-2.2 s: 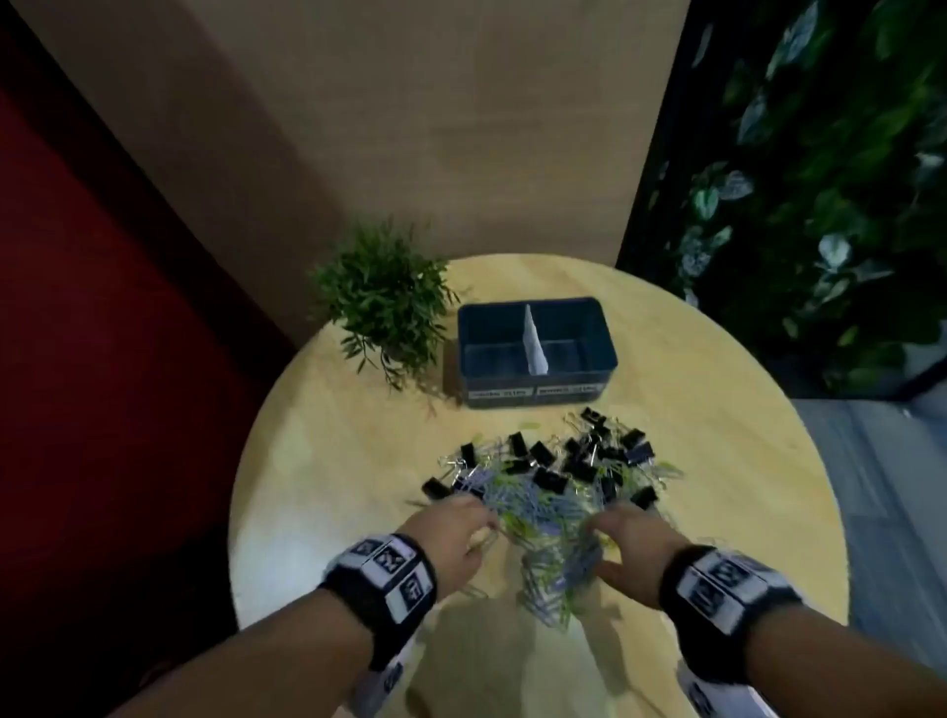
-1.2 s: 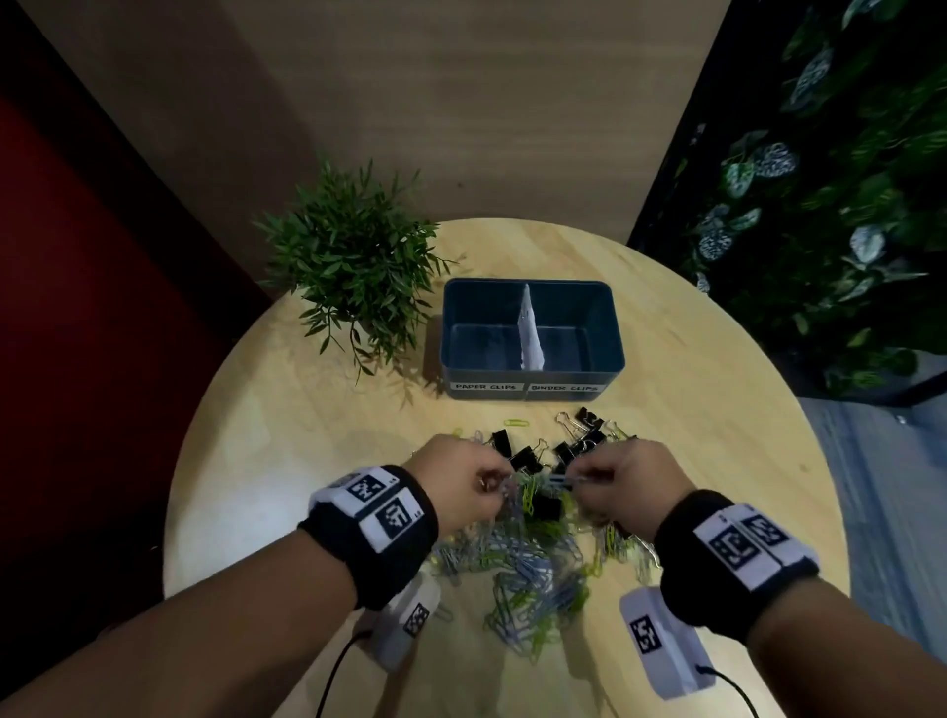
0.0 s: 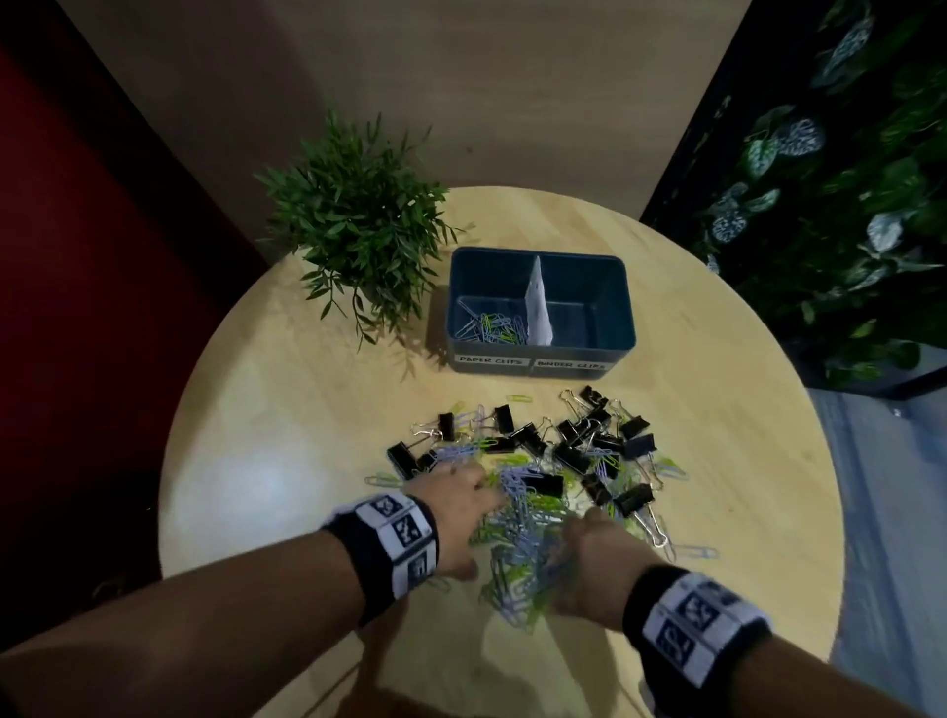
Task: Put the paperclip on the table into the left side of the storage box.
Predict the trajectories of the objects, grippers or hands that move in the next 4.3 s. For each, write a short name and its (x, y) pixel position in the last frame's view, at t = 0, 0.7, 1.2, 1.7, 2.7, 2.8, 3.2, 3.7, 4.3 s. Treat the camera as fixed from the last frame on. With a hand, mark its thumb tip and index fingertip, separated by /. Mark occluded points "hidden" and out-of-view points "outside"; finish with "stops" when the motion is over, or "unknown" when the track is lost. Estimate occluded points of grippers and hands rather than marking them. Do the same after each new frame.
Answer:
bunch of blue and green paper clips: (521, 545) (513, 511) (527, 465) (502, 297) (492, 319) stops
bunch of blue and green paper clips: hidden hidden hidden hidden (534, 518) (536, 524) (515, 522) (512, 515) (523, 514)
left hand: (480, 568)/(503, 496) (477, 528)/(495, 511) (488, 452)/(496, 447) (468, 288)/(467, 283) (497, 566)/(519, 503) (490, 558)/(524, 510) (520, 608)/(513, 479) (509, 538)/(510, 479) (489, 509)/(511, 485)
right hand: (542, 603)/(559, 535) (539, 543)/(525, 510) (566, 476)/(555, 471) (516, 310)/(515, 299) (580, 582)/(583, 537) (573, 583)/(571, 530) (539, 523)/(521, 480) (517, 555)/(516, 483) (541, 513)/(538, 504)

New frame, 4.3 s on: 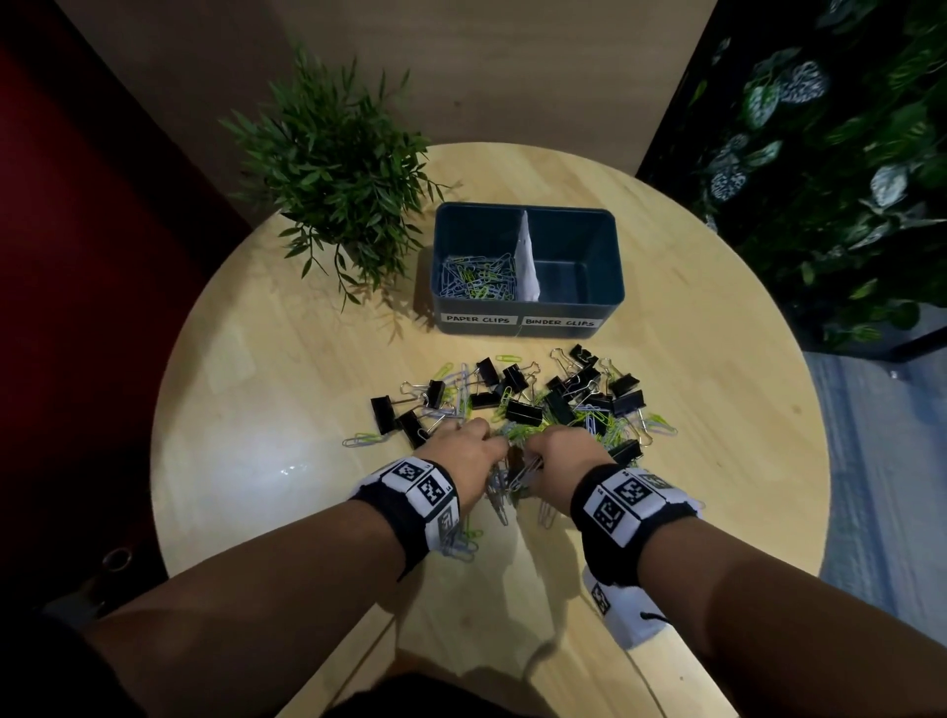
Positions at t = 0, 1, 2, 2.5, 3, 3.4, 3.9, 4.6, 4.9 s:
bunch of blue and green paper clips: (512, 471) (475, 249) (480, 278) (480, 278) (480, 278) (480, 278) (480, 278) hidden hidden
bunch of blue and green paper clips: hidden hidden (532, 469) (513, 478) (514, 476) (507, 481) (505, 396) (480, 268) (494, 277)
left hand: (477, 466)/(500, 443) (447, 251)/(459, 250) (481, 527)/(511, 476) (490, 490)/(503, 445) (493, 485)/(506, 456) (494, 483)/(497, 465) (488, 399)/(503, 392) (465, 259)/(472, 234) (479, 290)/(493, 273)
right hand: (529, 469)/(526, 461) (487, 246)/(484, 248) (590, 504)/(561, 475) (506, 522)/(524, 441) (521, 502)/(531, 431) (515, 511)/(508, 465) (516, 403)/(508, 393) (504, 267)/(485, 248) (590, 316)/(584, 325)

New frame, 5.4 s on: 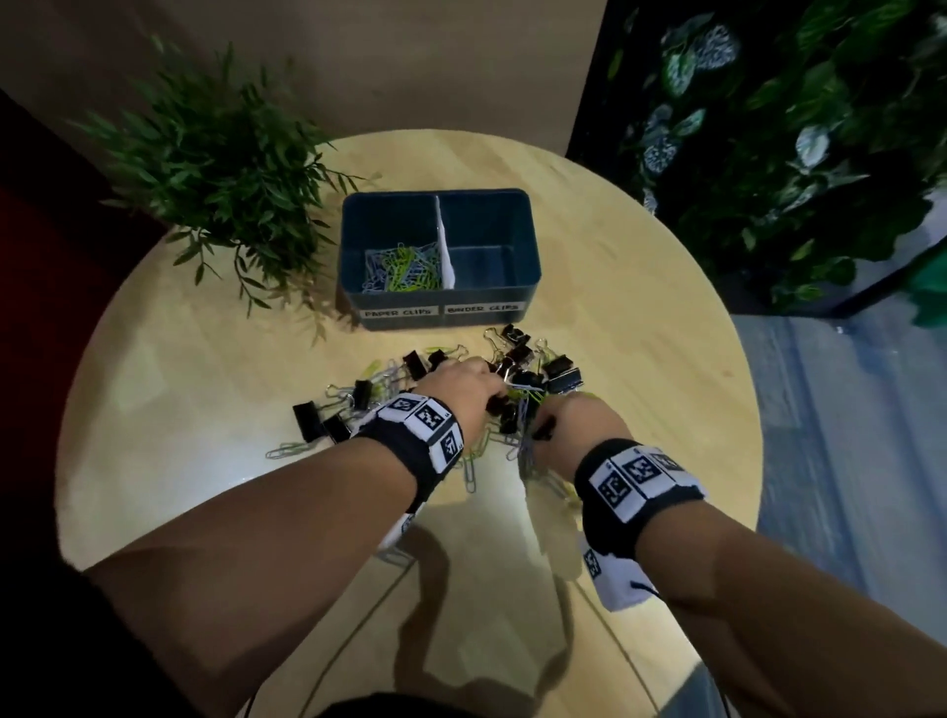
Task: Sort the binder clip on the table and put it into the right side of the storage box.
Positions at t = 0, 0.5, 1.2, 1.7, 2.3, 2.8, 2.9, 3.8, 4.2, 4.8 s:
large blue-black binder clip: (564, 382) (567, 378) (664, 336) (683, 323) stops
large black binder clip: (543, 428) hidden hidden hidden (641, 380) stops
black binder clip: (556, 366) (556, 366) (594, 335) (652, 292) stops
black binder clip: hidden hidden hidden hidden hidden (520, 381) (535, 376) (563, 371) (564, 371) (563, 344)
left hand: (476, 410)/(508, 387) (502, 414)/(488, 400) (594, 353)/(573, 338) (542, 352)/(561, 333) (512, 359)/(516, 344) (518, 343)/(530, 343) (532, 334)/(545, 333) (544, 343)/(559, 310) (564, 380)/(567, 348) (553, 350)/(553, 331)
right hand: (540, 441)/(537, 425) (581, 350)/(571, 343) (645, 344)/(648, 340) (605, 387)/(588, 382) (541, 382)/(530, 358) (550, 385)/(547, 369) (560, 363)/(563, 357) (566, 324)/(585, 314) (594, 306)/(611, 302) (589, 319)/(586, 325)

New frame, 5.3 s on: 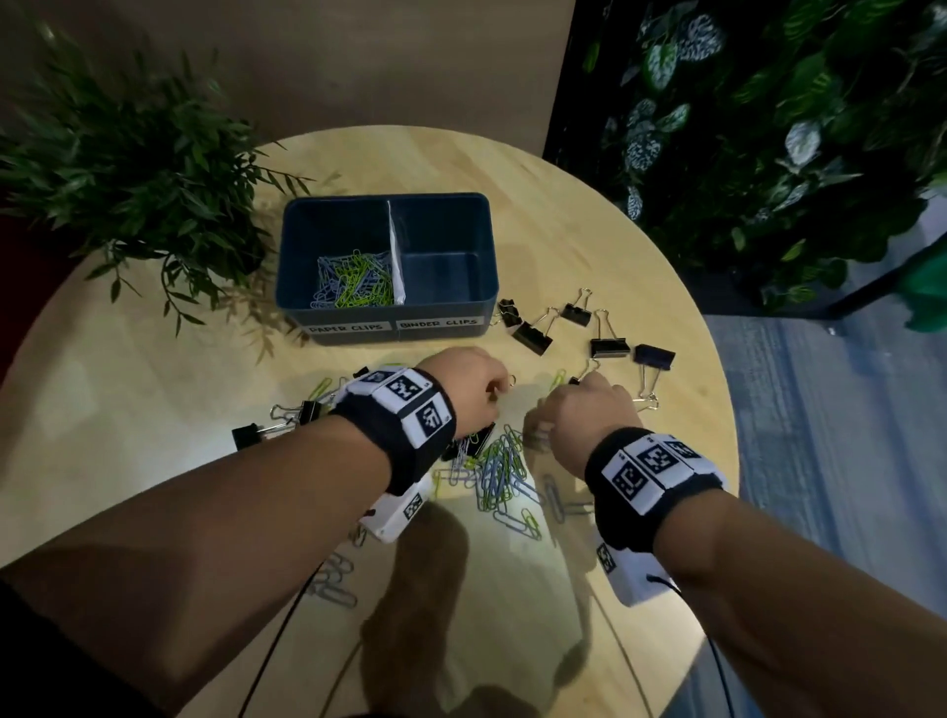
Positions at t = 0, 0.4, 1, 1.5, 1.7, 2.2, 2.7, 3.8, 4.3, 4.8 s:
black binder clip: hidden hidden hidden (517, 370) (537, 355) (539, 356) (563, 339) (582, 386) stops
black binder clip: hidden hidden hidden (456, 462) (456, 462) (456, 462) (456, 462) (423, 499) (512, 332) (506, 349)
small black binder clip: hidden hidden hidden hidden hidden hidden hidden hidden (429, 417) (416, 381)
left hand: (497, 402)/(509, 385) (492, 448)/(491, 414) (537, 388)/(527, 349) (467, 390)/(490, 366) (447, 394)/(466, 385) (494, 385)/(496, 356) (467, 383)/(469, 375) (419, 413)/(448, 379) (413, 405)/(431, 385) (411, 361)/(414, 357)
right hand: (560, 421)/(530, 417) (559, 419)/(543, 394) (538, 405)/(537, 398) (511, 385)/(507, 364) (525, 370)/(522, 365) (523, 367)/(521, 370) (541, 340)/(543, 334) (430, 501)/(406, 476) (521, 331)/(515, 327) (481, 412)/(456, 381)

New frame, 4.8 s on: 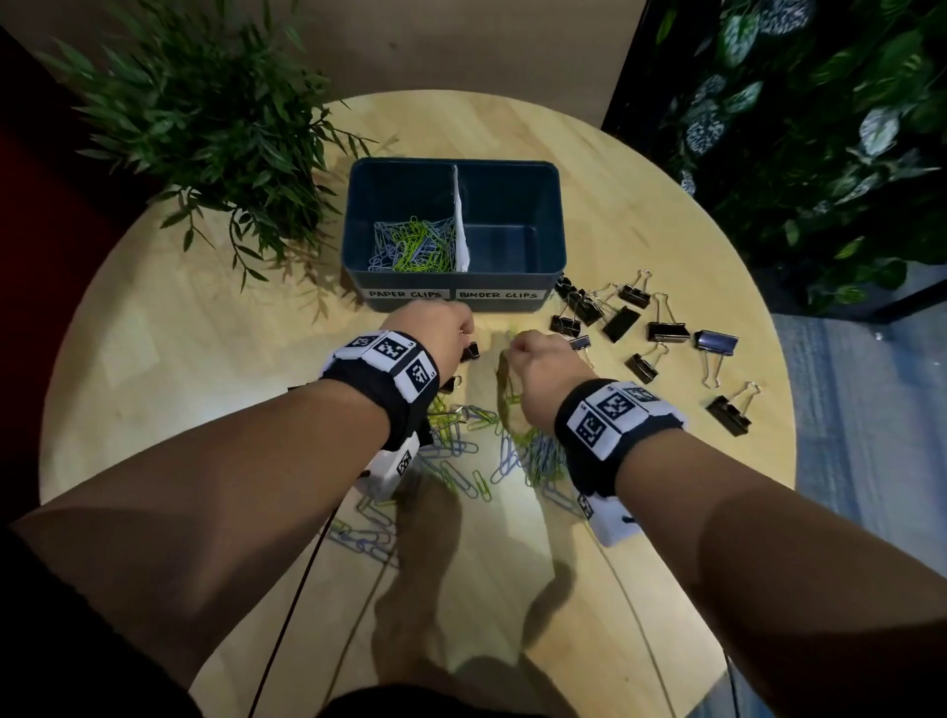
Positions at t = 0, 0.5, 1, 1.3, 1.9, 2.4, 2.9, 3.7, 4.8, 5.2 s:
bunch of blue and green paper clips: (533, 452) (548, 450) (535, 447) (525, 438) (458, 279) (409, 229) (411, 244) stops
small black binder clip: (469, 352) (473, 351) (473, 351) (473, 351) (473, 351) (473, 351) (473, 351) (473, 351) (551, 340) (550, 341)
left hand: (467, 331)/(468, 328) (531, 502)/(551, 395) (520, 488)/(516, 403) (514, 448)/(519, 418) (448, 298)/(446, 272) (377, 233)/(381, 193) (394, 354)/(408, 351) (432, 404)/(423, 383) (491, 346)/(494, 345) (402, 327)/(423, 311)
right hand: (535, 388)/(508, 356) (571, 523)/(571, 401) (539, 494)/(549, 409) (520, 464)/(519, 413) (465, 285)/(456, 276) (412, 211)/(430, 178) (455, 328)/(453, 336) (538, 351)/(531, 339) (533, 362)/(537, 321) (570, 359)/(580, 359)

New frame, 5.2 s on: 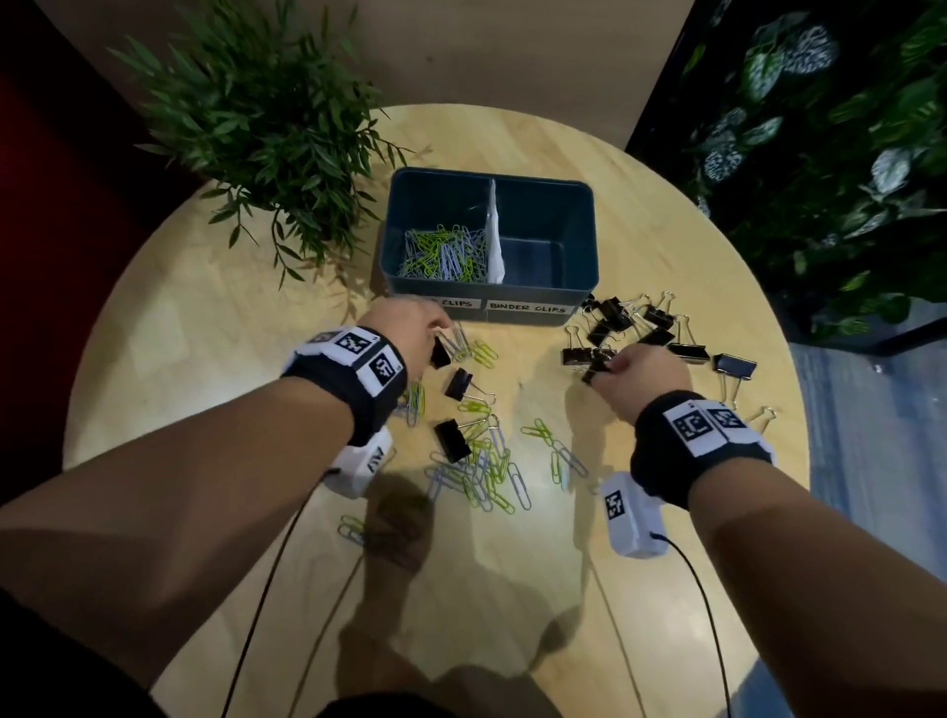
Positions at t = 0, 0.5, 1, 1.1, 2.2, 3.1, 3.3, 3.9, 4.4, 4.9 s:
bunch of blue and green paper clips: (482, 471) (482, 471) (482, 471) (482, 471) (482, 471) (482, 471) (482, 471) (434, 450) (446, 448) (456, 453)
large black binder clip: (329, 401) (329, 401) (329, 401) (329, 401) (321, 339) (296, 341) stops
large black binder clip: (367, 418) (367, 418) (367, 418) (367, 418) (367, 418) (367, 418) (370, 417) (310, 341) (310, 367) (310, 367)
large black binder clip: (451, 440) (451, 440) (451, 440) (451, 440) (567, 353) stops
small black binder clip: (440, 352) (433, 356) (323, 309) (313, 313) (322, 310) stops
small black binder clip: (387, 378) (387, 378) (387, 378) (387, 378) (387, 378) (325, 334) (302, 321) stops
left hand: (432, 333)/(452, 319) (426, 359)/(445, 345) (344, 318)/(329, 304) (332, 323)/(318, 310) (327, 357)/(329, 323) (347, 342)/(354, 304) (396, 427)/(396, 385) (343, 355)/(345, 326) (397, 455)/(420, 429) (386, 466)/(405, 392)
right hand: (595, 374)/(603, 375) (459, 388)/(445, 363) (528, 348)/(523, 338) (555, 349)/(545, 344) (575, 350)/(601, 324) (438, 384)/(419, 365) (463, 374)/(415, 338) (445, 409)/(397, 388) (489, 457)/(472, 408) (507, 430)/(471, 397)

